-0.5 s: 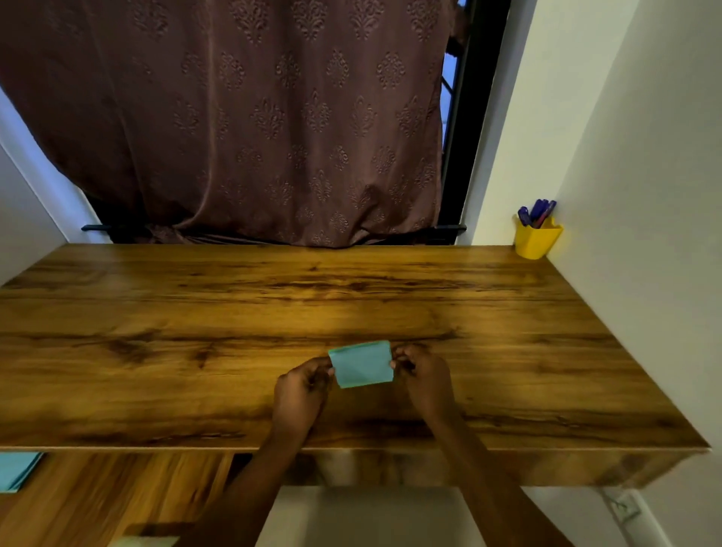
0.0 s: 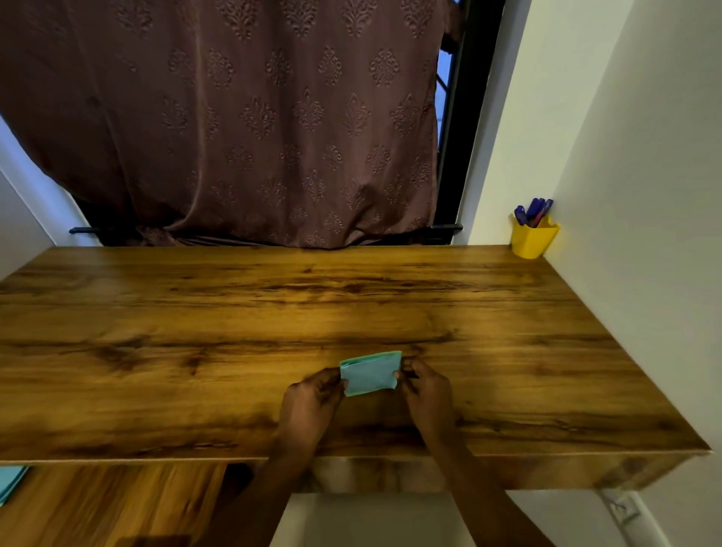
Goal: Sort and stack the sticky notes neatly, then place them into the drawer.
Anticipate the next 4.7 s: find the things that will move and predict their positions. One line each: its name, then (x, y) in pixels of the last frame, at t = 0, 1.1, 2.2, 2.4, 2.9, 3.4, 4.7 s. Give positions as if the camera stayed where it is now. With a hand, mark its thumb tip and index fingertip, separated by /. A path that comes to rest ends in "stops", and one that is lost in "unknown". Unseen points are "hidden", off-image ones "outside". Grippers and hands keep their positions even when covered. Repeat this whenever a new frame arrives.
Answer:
stack of blue sticky notes: (370, 373) (123, 441) outside outside outside outside outside
left hand: (342, 382)/(340, 366) (86, 464)/(102, 448) outside outside outside outside outside
right hand: (396, 372)/(400, 360) (178, 436)/(178, 423) outside outside outside outside outside

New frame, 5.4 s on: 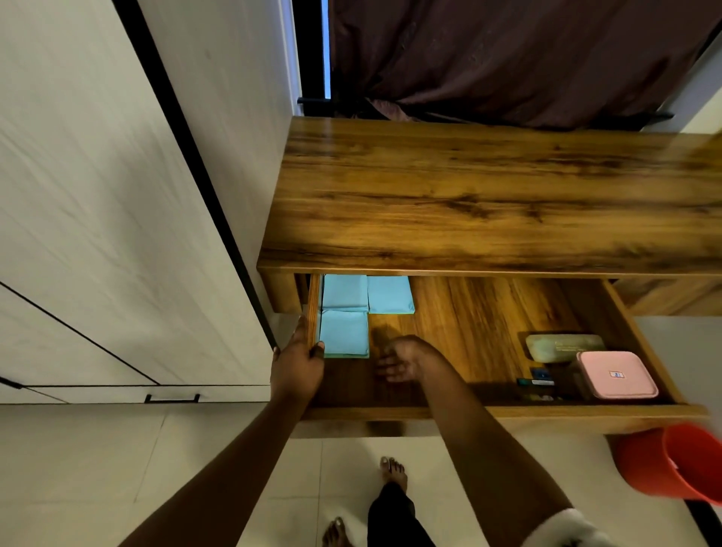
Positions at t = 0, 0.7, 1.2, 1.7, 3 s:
wooden desk drawer: (474, 344) (474, 344) (462, 350) (452, 323) (441, 285)
left hand: (321, 341)/(304, 312) (320, 342)/(305, 316) (460, 426)/(442, 388) (458, 365)/(432, 324) (496, 255)/(469, 230)
right hand: (388, 351)/(383, 357) (373, 364)/(363, 356) (536, 401)/(532, 390) (502, 363)/(516, 323) (518, 251)/(516, 232)

